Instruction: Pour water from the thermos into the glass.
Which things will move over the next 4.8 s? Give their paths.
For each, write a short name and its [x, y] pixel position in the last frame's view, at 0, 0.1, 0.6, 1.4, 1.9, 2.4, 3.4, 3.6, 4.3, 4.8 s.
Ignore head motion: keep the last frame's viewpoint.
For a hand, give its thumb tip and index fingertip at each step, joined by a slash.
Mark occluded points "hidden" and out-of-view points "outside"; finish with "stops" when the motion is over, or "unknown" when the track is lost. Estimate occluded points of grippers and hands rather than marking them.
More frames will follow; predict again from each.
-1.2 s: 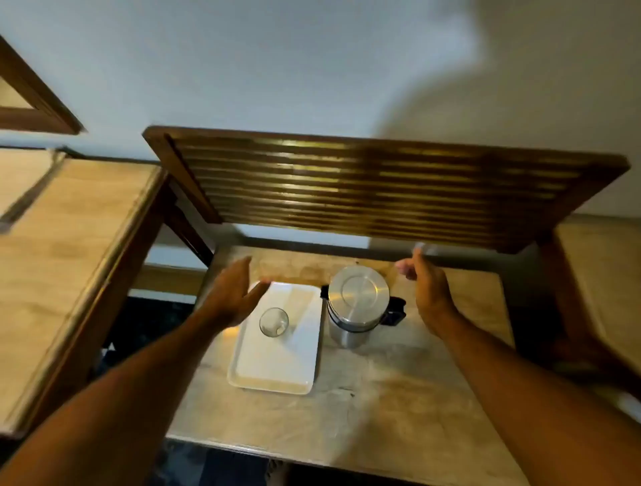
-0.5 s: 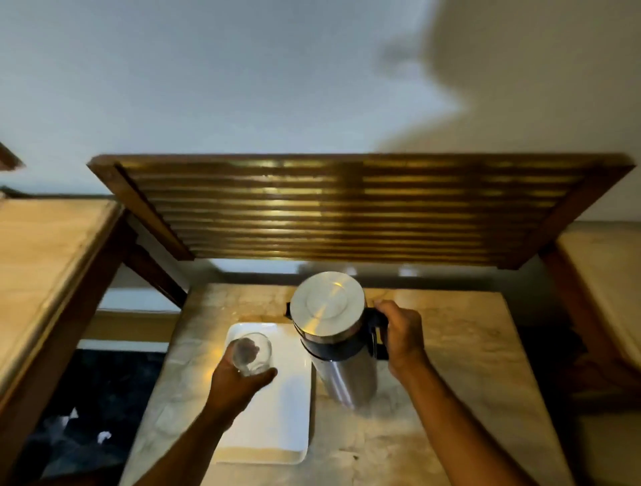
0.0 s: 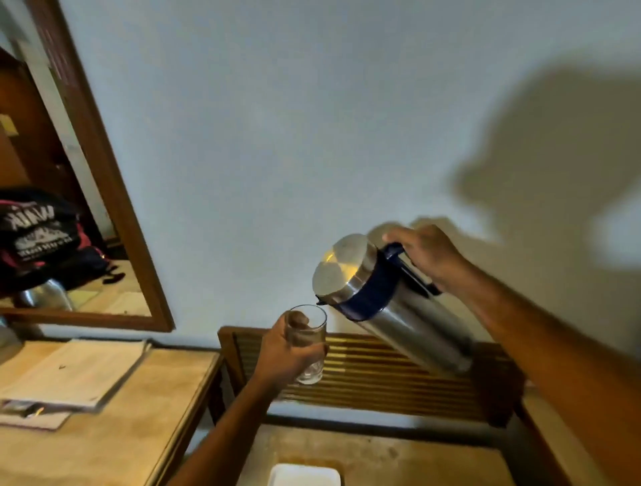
steel thermos with blue handle: [391, 305] [409, 282] [447, 222] [445, 199] [446, 196] [445, 193] [449, 190] [450, 189] [410, 274] [387, 400]
clear drinking glass: [307, 344] [310, 327] [316, 305] [309, 299] [312, 289] [311, 295] [316, 293] [317, 293] [309, 285] [322, 394]
left hand: [327, 355]/[312, 327] [331, 336]/[317, 308] [349, 308]/[330, 276] [341, 297]/[321, 268] [340, 288]/[322, 262] [339, 294]/[321, 269] [346, 293]/[329, 265] [346, 294]/[327, 264] [335, 289]/[319, 259] [336, 417]/[321, 379]
right hand: [384, 235]/[385, 252] [372, 204]/[384, 223] [366, 123]/[401, 145] [367, 91]/[394, 123] [373, 91]/[402, 121] [369, 89]/[402, 117] [364, 96]/[404, 118] [366, 97]/[406, 118] [438, 183]/[439, 211] [429, 376]/[429, 395]

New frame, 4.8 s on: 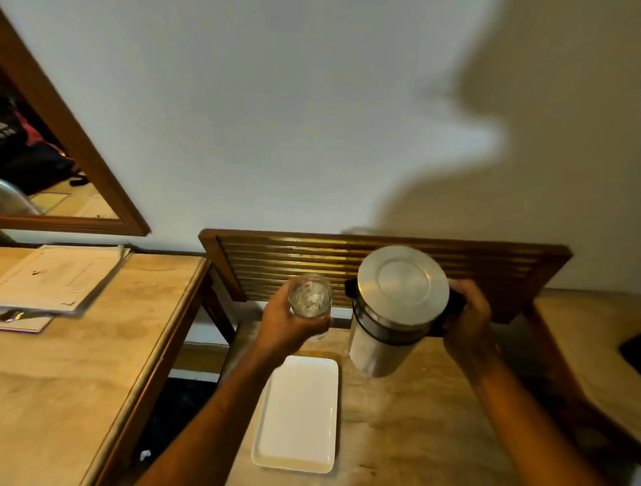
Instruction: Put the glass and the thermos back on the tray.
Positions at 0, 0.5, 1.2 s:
steel thermos with blue handle: [395, 309] [384, 382] [372, 377]
clear drinking glass: [311, 303] [314, 379] [312, 397]
left hand: [331, 325]/[313, 284] [331, 395]/[313, 368] [329, 411]/[311, 385]
right hand: [451, 281]/[450, 302] [421, 373]/[421, 387] [407, 371]/[405, 385]

